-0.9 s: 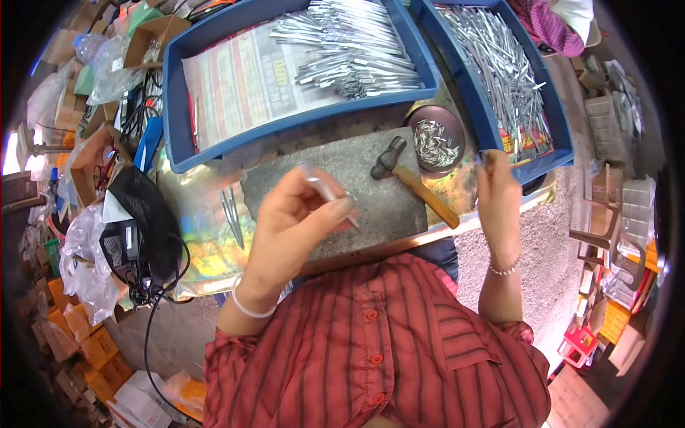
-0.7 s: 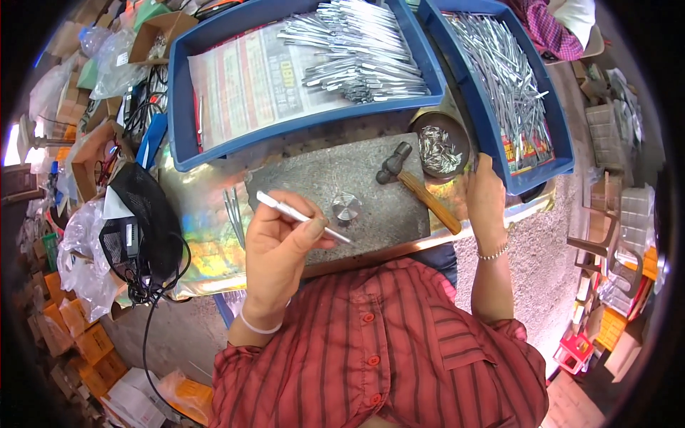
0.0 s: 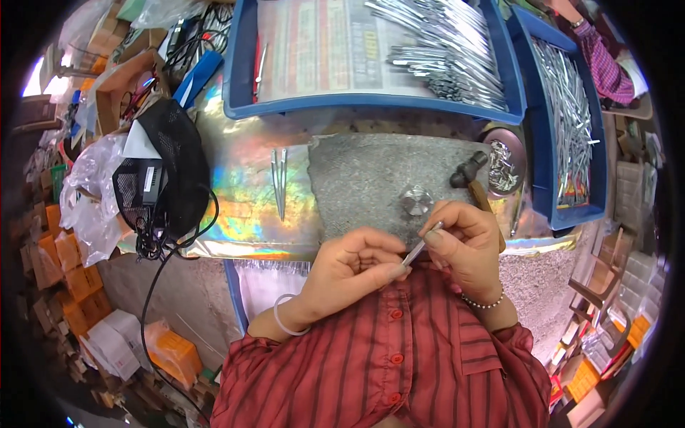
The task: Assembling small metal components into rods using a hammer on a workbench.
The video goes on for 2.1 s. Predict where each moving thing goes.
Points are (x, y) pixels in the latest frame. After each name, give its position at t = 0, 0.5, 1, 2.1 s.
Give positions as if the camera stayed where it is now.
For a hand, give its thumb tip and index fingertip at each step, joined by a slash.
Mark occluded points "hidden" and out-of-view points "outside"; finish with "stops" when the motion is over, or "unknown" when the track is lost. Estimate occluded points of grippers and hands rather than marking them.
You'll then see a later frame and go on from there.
slim silver metal rod: (417, 249) (406, 244) (414, 226) (418, 244)
left hand: (392, 268)/(393, 250) (406, 261)/(404, 253) (413, 242)/(414, 234) (417, 261)/(426, 255)
right hand: (429, 237)/(432, 236) (406, 213)/(411, 217) (413, 195)/(415, 199) (419, 216)/(416, 217)

